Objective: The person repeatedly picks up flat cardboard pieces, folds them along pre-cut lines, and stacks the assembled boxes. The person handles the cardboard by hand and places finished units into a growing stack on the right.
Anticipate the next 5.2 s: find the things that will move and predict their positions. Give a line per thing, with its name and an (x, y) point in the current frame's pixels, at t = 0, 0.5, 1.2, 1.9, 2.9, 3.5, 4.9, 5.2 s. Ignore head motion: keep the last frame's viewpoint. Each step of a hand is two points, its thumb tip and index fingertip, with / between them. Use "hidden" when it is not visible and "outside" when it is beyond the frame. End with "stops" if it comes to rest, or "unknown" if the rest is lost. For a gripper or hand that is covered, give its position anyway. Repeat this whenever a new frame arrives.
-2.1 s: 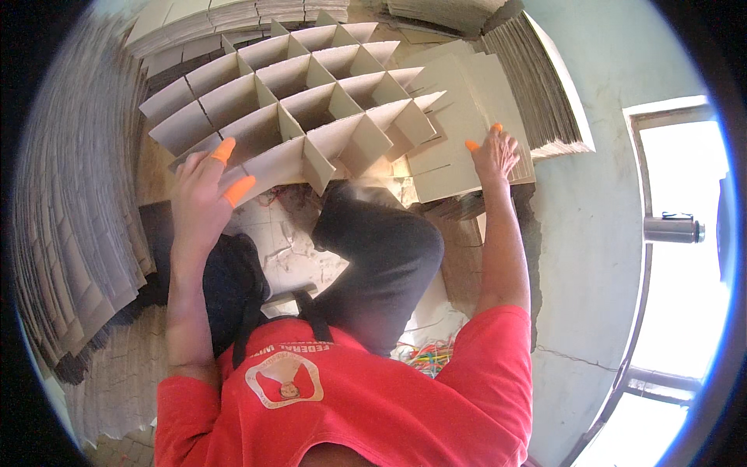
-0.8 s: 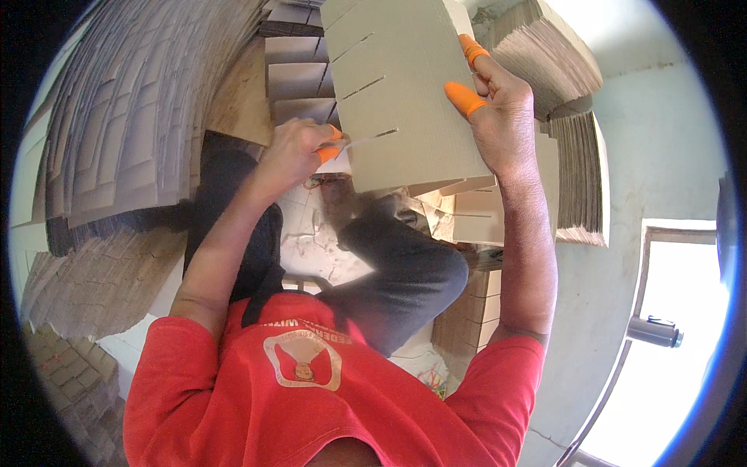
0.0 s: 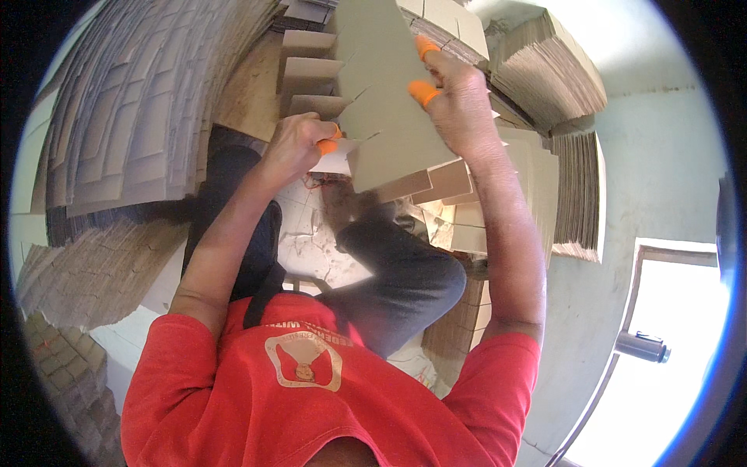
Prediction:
cardboard divider grid: (313, 88) (436, 104) (410, 105) (396, 110) (425, 131) hidden hidden hidden
short slotted cardboard sheet: (385, 99) (365, 99) (355, 108) (343, 97) hidden hidden hidden hidden
short slotted cardboard sheet: hidden hidden hidden (511, 188) (511, 188) (497, 197) (554, 121) (527, 120)
left hand: (331, 144)/(330, 136) (329, 145)/(329, 137) (329, 141)/(331, 134) (329, 157)/(362, 107) (382, 81)/(403, 75) unknown
right hand: (412, 87)/(418, 50) (382, 115)/(384, 75) (369, 128)/(366, 116) (438, 106)/(453, 105) (541, 219)/(546, 209) (511, 227)/(525, 221) (526, 155)/(524, 156) (505, 145)/(507, 144)

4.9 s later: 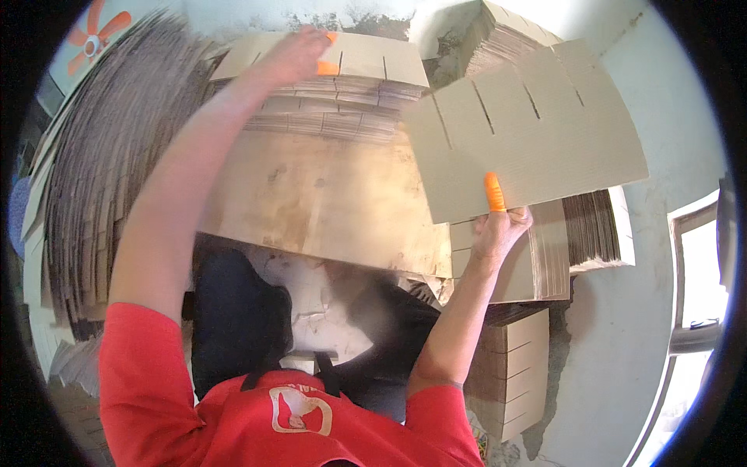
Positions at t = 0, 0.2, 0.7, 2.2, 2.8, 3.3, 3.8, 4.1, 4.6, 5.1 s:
short slotted cardboard sheet: (523, 131) (492, 143) (474, 148) (483, 141) (479, 142) (487, 132) (466, 146) (456, 143) (459, 143) (464, 142)
long slotted cardboard strip: (327, 56) (334, 62) (335, 59) (343, 183) (336, 181) (347, 212) hidden hidden hidden hidden
long slotted cardboard strip: hidden hidden hidden (328, 63) (331, 80) (338, 124) (348, 195) (338, 183) stops
long slotted cardboard strip: hidden hidden hidden hidden hidden (343, 69) (343, 69) (323, 68) (314, 77) (318, 98)
left hand: (324, 56)/(328, 35) (351, 85)/(355, 73) (342, 62)/(341, 60) (382, 93)/(384, 63) (367, 92)/(379, 79) (382, 156)/(385, 148) (396, 141)/(395, 107) (343, 76)/(352, 68) (365, 84)/(384, 74) (364, 107)/(383, 93)
right hand: (500, 186)/(498, 188) (472, 184)/(472, 182) (464, 193)/(459, 185) (437, 210)/(431, 196) (428, 203)/(431, 186) (432, 194)/(437, 187) (445, 207)/(439, 192) (435, 207)/(433, 202) (444, 201)/(434, 192) (441, 204)/(435, 189)

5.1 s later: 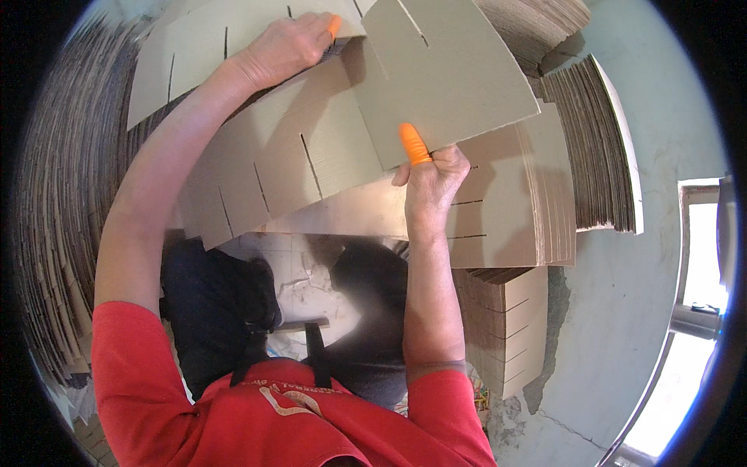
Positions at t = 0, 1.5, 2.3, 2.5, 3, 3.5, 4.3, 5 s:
short slotted cardboard sheet: (444, 76) (426, 79) (447, 77) (426, 73) (417, 101) (412, 171) stops
long slotted cardboard strip: (239, 49) (306, 139) (318, 190) hidden hidden hidden hidden hidden
long slotted cardboard strip: hidden (237, 17) (299, 66) (342, 105) (346, 96) (294, 86) stops
cardboard divider grid: hidden hidden hidden hidden (356, 146) (302, 151) (327, 139) (324, 165)
left hand: (308, 47)/(329, 26) (295, 12)/outside (349, 109)/(363, 94) (348, 176)/(366, 136) (225, 192)/(240, 148) (177, 156)/(143, 123) (154, 81)/(159, 72) (186, 147)/(174, 118)
right hand: (419, 156)/(410, 138) (425, 156)/(423, 144) (421, 135)/(479, 100) (416, 152)/(462, 90) (423, 63)/(418, 52) (434, 166)/(457, 128) (513, 208)/(538, 186) (543, 209)/(547, 211)

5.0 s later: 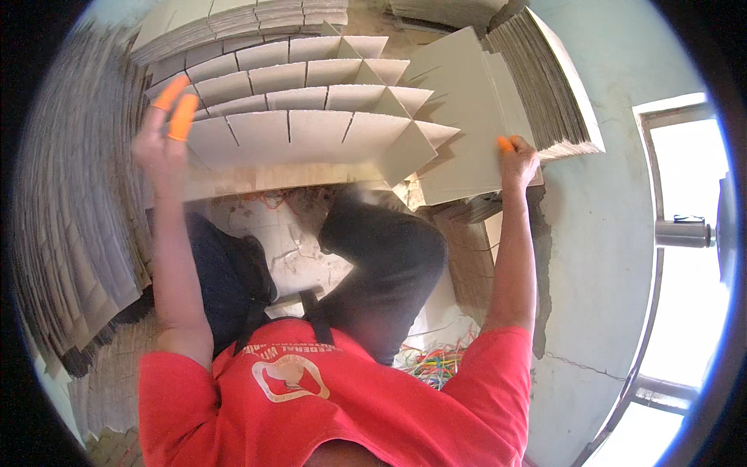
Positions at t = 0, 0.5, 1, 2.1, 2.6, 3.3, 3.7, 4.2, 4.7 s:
short slotted cardboard sheet: (388, 111) (389, 123) (393, 170) (406, 162) (390, 111) (385, 113) (401, 162) (402, 157) (389, 170)
long slotted cardboard strip: (274, 55) (261, 59) (235, 52) (235, 60) (258, 61) (249, 63) (193, 62) (185, 61) (190, 81)
cardboard divider grid: (303, 107) (292, 113) (265, 105) (261, 114) (289, 114) (284, 119) (231, 122) stops
short slotted cardboard sheet: (467, 117) (483, 56) (381, 67) (322, 94) (326, 113) (328, 119) (348, 178) (339, 175) (336, 176)
short slotted cardboard sheet: hidden (451, 174) (451, 174) (451, 174) (459, 120) (495, 50) (309, 81) (296, 75) (274, 97)
left hand: (189, 103)/(178, 81) (281, 129)/(281, 103) (299, 135)/(288, 129) (303, 142)/(295, 136) (295, 146)/(293, 116) (265, 153)/(259, 135) (270, 153)/(265, 146) (270, 149)/(263, 143) (270, 146)/(264, 141)
right hand: (502, 140)/(507, 142) (555, 82)/(563, 62) (470, 65)/(472, 29) (373, 102)/(363, 79) (465, 108)/(478, 93) (535, 92)/(554, 63) (406, 84)/(416, 30) (388, 78)/(388, 27) (352, 101)/(338, 62)

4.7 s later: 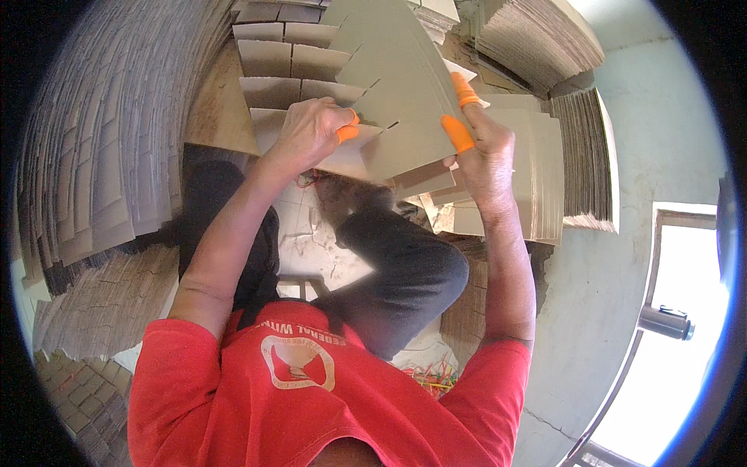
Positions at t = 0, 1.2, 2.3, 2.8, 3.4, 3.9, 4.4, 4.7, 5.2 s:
short slotted cardboard sheet: (449, 193) (475, 144) (465, 187) (460, 185) (424, 176) (418, 178) (465, 146) hidden hidden
long slotted cardboard strip: (292, 34) (376, 46) hidden hidden hidden hidden hidden hidden hidden
cardboard divider grid: (317, 91) (391, 112) (281, 87) (273, 81) (281, 88) (284, 85) (359, 93) (380, 104) (415, 114)
short slotted cardboard sheet: (423, 183) (429, 133) (427, 177) (422, 173) (408, 159) (407, 161) hidden hidden hidden
short slotted cardboard sheet: (399, 91) (386, 120) (367, 177) (363, 169) (359, 164) (359, 164) (366, 101) hidden hidden
short slotted cardboard sheet: (514, 175) (511, 175) (364, 67) (340, 57) (300, 80) (300, 79) (295, 78) hidden hidden
left hand: (351, 130)/(347, 122) (303, 131)/(310, 95) (294, 126)/(295, 117) (297, 124)/(297, 116) (299, 121)/(298, 113) (298, 120)/(298, 110) (310, 136)/(326, 93) (335, 107)/(365, 51) (348, 73)/(348, 53)
right hand: (449, 122)/(453, 85) (527, 197)/(541, 189) (433, 53)/(445, 8) (401, 39)/(413, 9) (340, 63)/(342, 40) (335, 74)/(333, 50) (395, 69)/(407, 51) (385, 124)/(391, 111) (519, 196)/(543, 187)

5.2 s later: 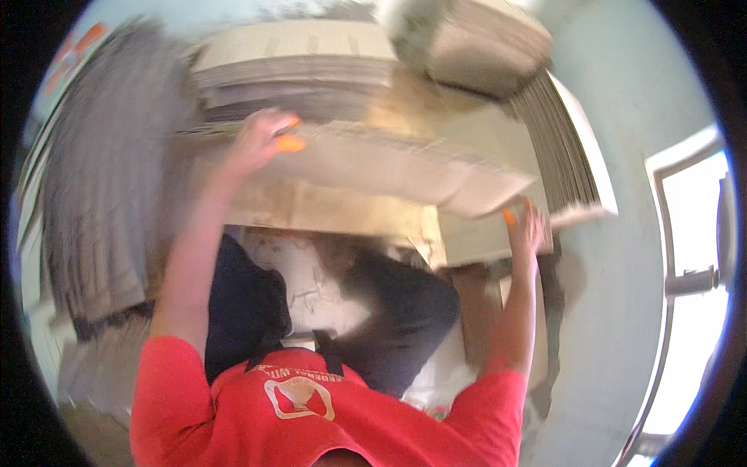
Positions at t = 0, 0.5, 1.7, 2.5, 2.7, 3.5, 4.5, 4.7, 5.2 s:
short slotted cardboard sheet: (484, 216) (476, 186) (486, 83) (458, 100) (463, 94) (453, 93) (440, 95) (442, 96) (436, 102)
long slotted cardboard strip: (294, 42) (294, 42) (290, 45) (305, 53) (301, 65) (293, 122) (310, 164) stops
long slotted cardboard strip: hidden hidden hidden hidden hidden (292, 52) (290, 58) (292, 59) (276, 74)
right hand: (505, 212)/(527, 195) (516, 211)/(526, 205) (468, 135)/(464, 138) (441, 141)/(435, 138) (437, 142)/(432, 138) (418, 144)/(421, 139) (395, 160)/(397, 152) (394, 156)/(397, 151) (401, 153)/(403, 152)

